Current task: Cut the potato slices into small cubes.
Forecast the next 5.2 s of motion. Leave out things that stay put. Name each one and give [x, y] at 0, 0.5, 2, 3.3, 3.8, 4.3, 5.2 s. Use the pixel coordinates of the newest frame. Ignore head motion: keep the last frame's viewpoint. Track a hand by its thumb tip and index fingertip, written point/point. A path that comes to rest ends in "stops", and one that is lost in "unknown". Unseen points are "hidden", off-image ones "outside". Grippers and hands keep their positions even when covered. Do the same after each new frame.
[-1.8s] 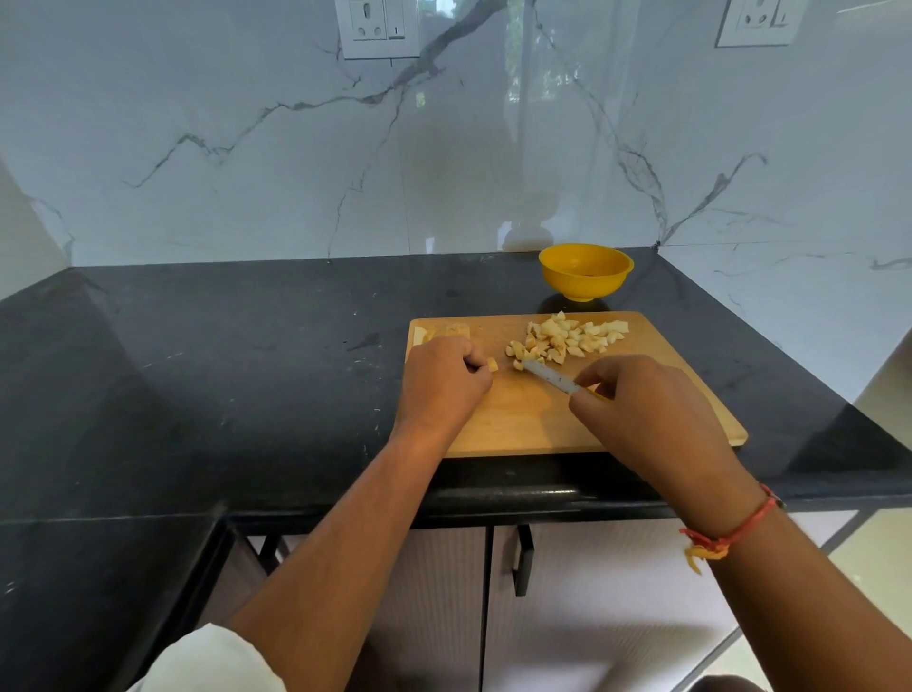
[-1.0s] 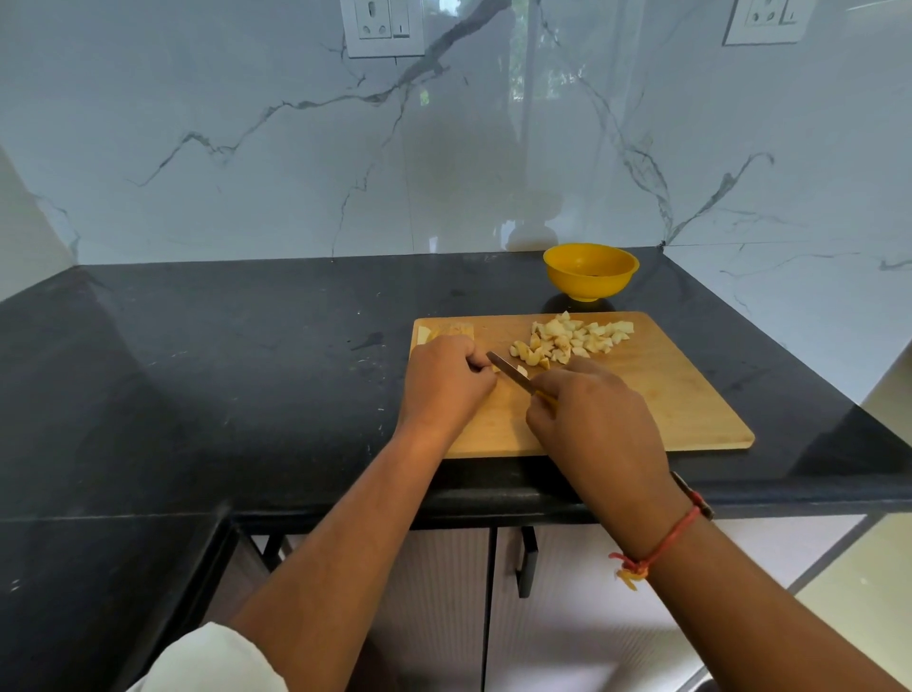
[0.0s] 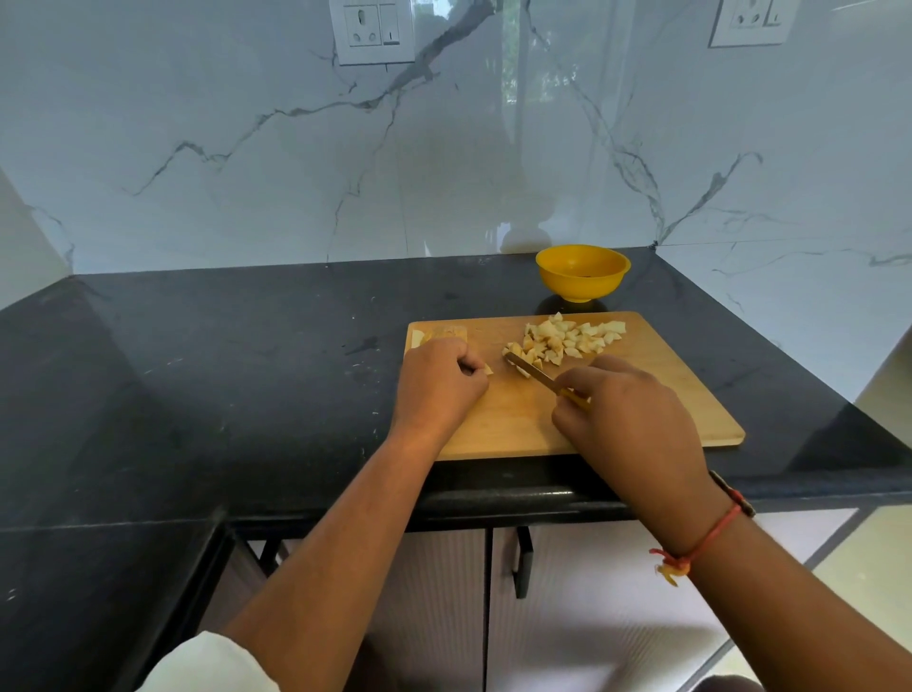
yellow-handled knife: [557, 390] [532, 394] [525, 397] [534, 392] [558, 373] [530, 359] [536, 364]
left hand: [483, 366]/[485, 364] [483, 362]/[482, 362] [479, 360]/[478, 363] [448, 339]/[456, 333] [451, 340]/[456, 334] [426, 347]/[434, 327] [403, 340]/[420, 314]
right hand: [555, 391]/[548, 383] [524, 392]/[522, 387] [512, 390]/[511, 389] [529, 390]/[524, 382] [559, 372]/[558, 367] [529, 359]/[528, 345] [537, 361]/[533, 352]

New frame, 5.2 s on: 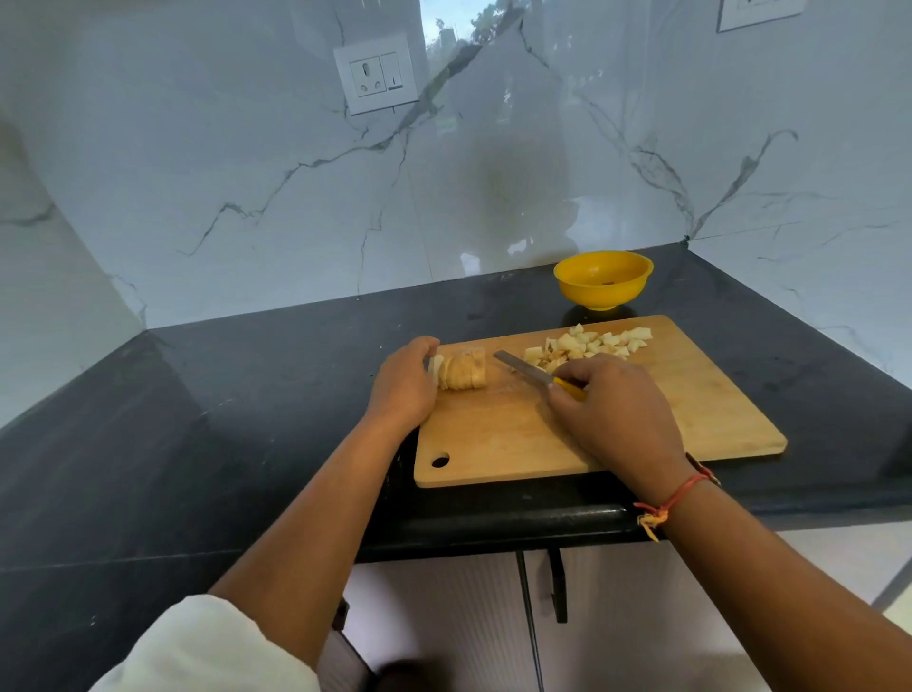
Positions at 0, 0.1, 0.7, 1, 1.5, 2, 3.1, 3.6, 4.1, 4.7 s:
yellow-handled knife: [553, 381] [552, 381] [553, 382] [553, 381] [564, 379] [566, 403] [554, 407] [554, 402] [548, 405] [549, 413]
potato slice: [435, 368] [436, 371] [423, 383] [425, 393] [514, 391] [513, 390] [508, 389] stops
left hand: [423, 366]/[438, 339] [424, 376]/[449, 343] [419, 388]/[435, 379] [421, 407]/[420, 390] [514, 395]/[517, 374] [512, 386]/[514, 376] [511, 388]/[509, 378] stops
right hand: [552, 378]/[550, 368] [552, 378]/[550, 368] [550, 380]/[551, 367] [552, 379]/[551, 368] [563, 374]/[564, 356] [564, 402]/[556, 372] [553, 411]/[543, 398] [548, 403]/[541, 378] [550, 403]/[538, 385] [547, 411]/[537, 395]

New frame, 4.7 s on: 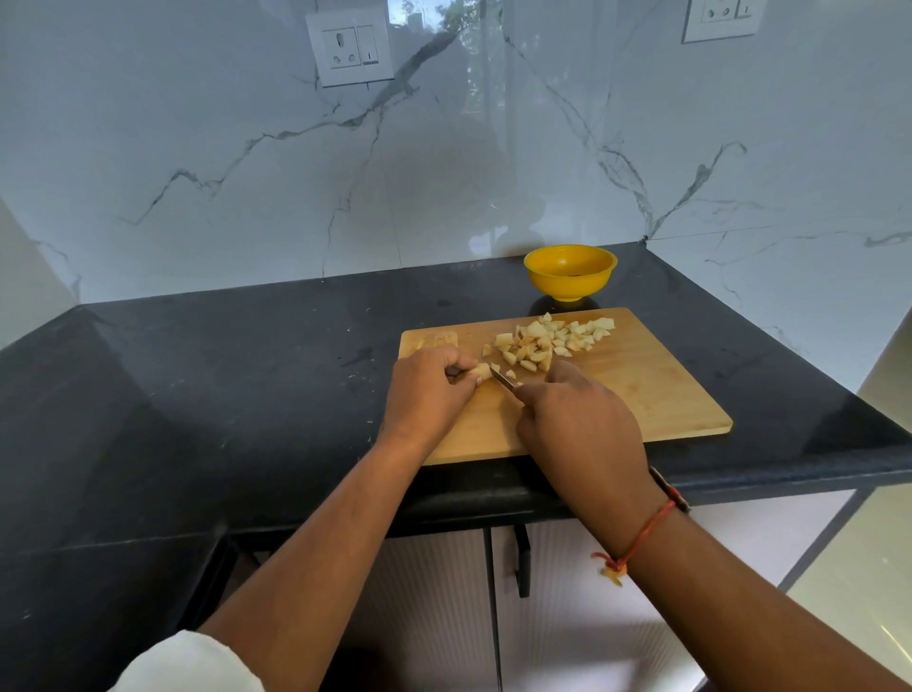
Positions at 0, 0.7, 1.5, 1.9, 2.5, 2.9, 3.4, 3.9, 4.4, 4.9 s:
yellow-handled knife: [522, 395] [519, 389] [517, 394] [517, 389] [499, 393] [511, 398] [529, 379] [509, 385] [503, 392] [516, 381]
right hand: [519, 393]/[510, 378] [515, 387]/[509, 370] [519, 402]/[507, 378] [516, 387]/[504, 369] [495, 381]/[485, 367] [513, 406]/[503, 384] [533, 383]/[522, 365] [505, 380]/[497, 362] [501, 385]/[486, 370] [516, 381]/[507, 364]

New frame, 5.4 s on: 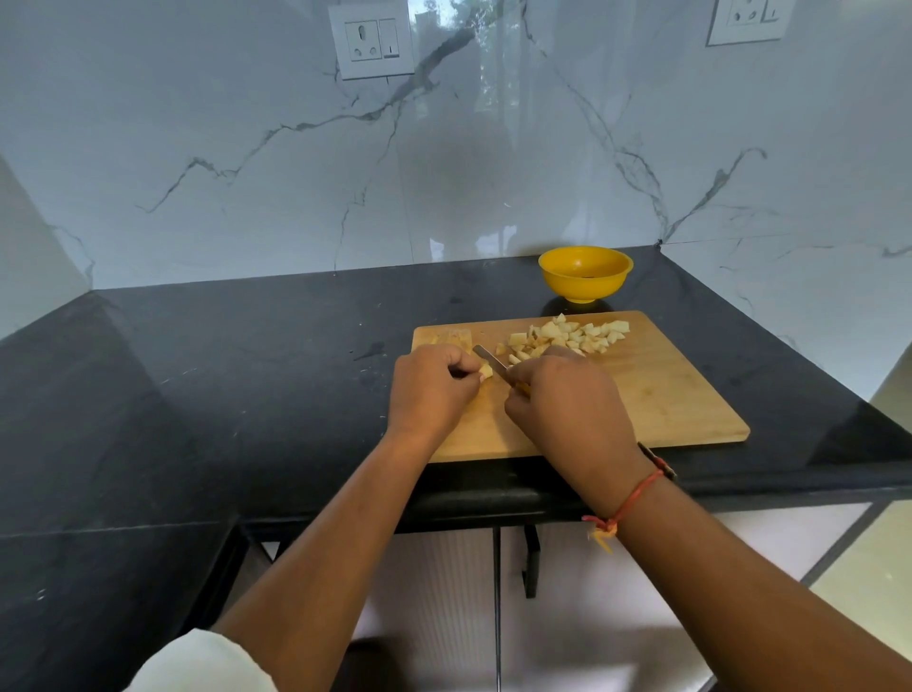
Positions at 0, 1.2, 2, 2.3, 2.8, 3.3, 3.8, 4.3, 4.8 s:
yellow-handled knife: [516, 384] [524, 391] [505, 387] [506, 394] [522, 404] [531, 395] [515, 393] [502, 396] [501, 404]
right hand: [510, 374]/[502, 360] [517, 385]/[508, 366] [503, 379]/[494, 367] [504, 390]/[497, 382] [524, 409]/[514, 398] [533, 389]/[516, 367] [510, 397]/[502, 388] [493, 390]/[494, 397] [495, 407]/[498, 402]

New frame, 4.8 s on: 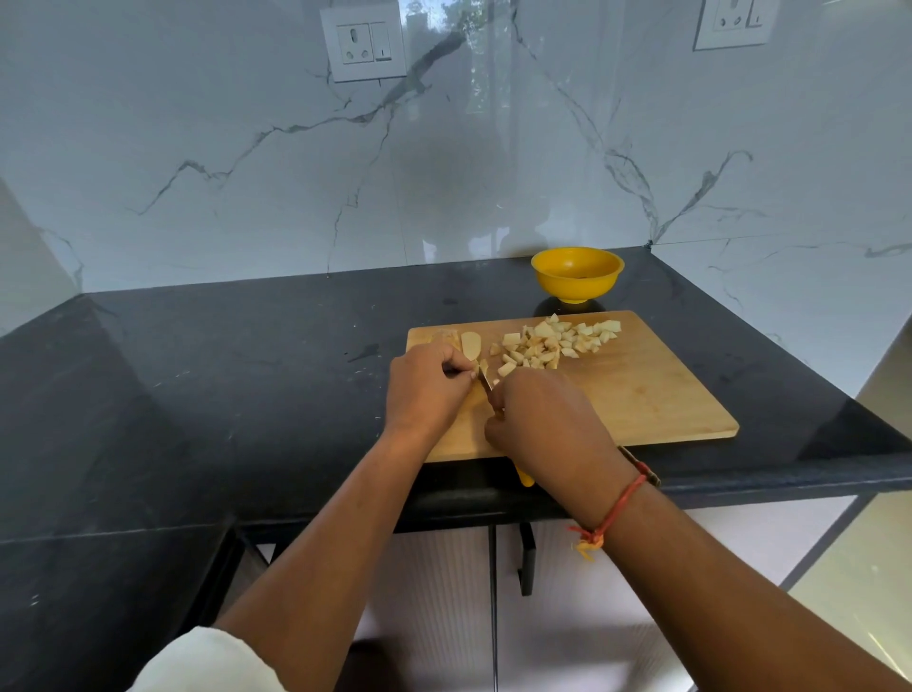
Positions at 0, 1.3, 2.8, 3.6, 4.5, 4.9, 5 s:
yellow-handled knife: [494, 404] [540, 396] [513, 403] [527, 407] [505, 396] [496, 398] [494, 397]
right hand: [489, 406]/[492, 401] [536, 384]/[524, 376] [511, 401]/[500, 398] [522, 396]/[513, 402] [499, 392]/[497, 392] [486, 394]/[484, 389] [487, 396]/[482, 389]

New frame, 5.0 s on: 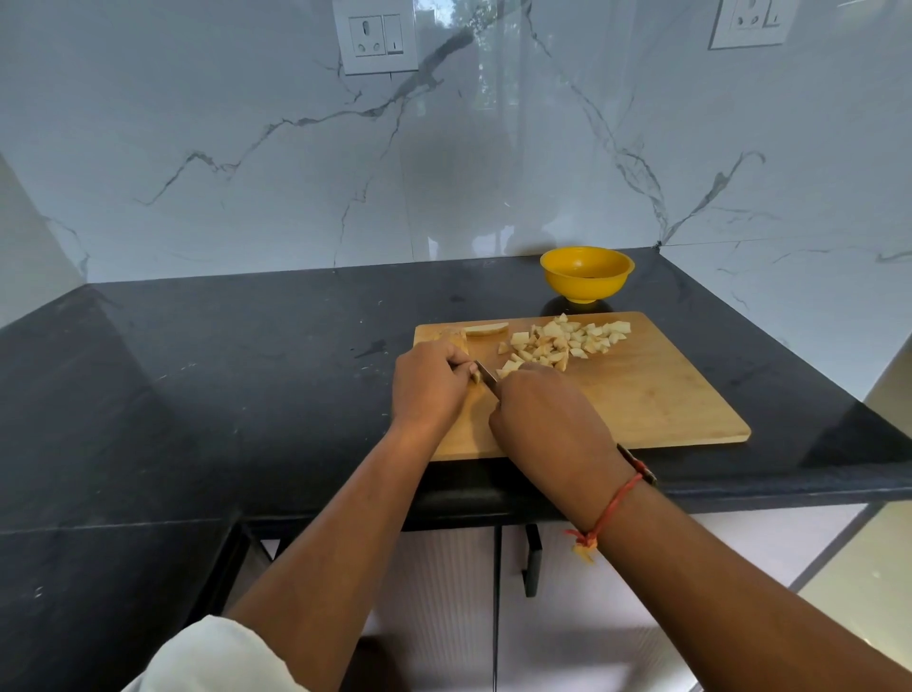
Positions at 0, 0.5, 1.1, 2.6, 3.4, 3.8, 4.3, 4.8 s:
yellow-handled knife: [503, 397] [507, 396] [526, 391] [554, 359] [560, 357] [566, 353] [560, 355] [547, 391]
potato slice: [486, 328] [486, 328] [486, 328] [486, 328] [494, 323] [502, 293] [493, 378] [483, 378]
left hand: [470, 359]/[474, 360] [469, 358]/[471, 361] [456, 338]/[464, 332] [478, 323]/[477, 305] [483, 317]/[487, 330] [495, 286]/[499, 298] [488, 359]/[499, 354] [492, 377]/[487, 360]
right hand: [496, 395]/[491, 388] [512, 407]/[504, 400] [523, 392]/[512, 382] [554, 358]/[552, 359] [562, 352]/[559, 350] [567, 350]/[561, 354] [561, 351]/[556, 345] [548, 390]/[535, 372]

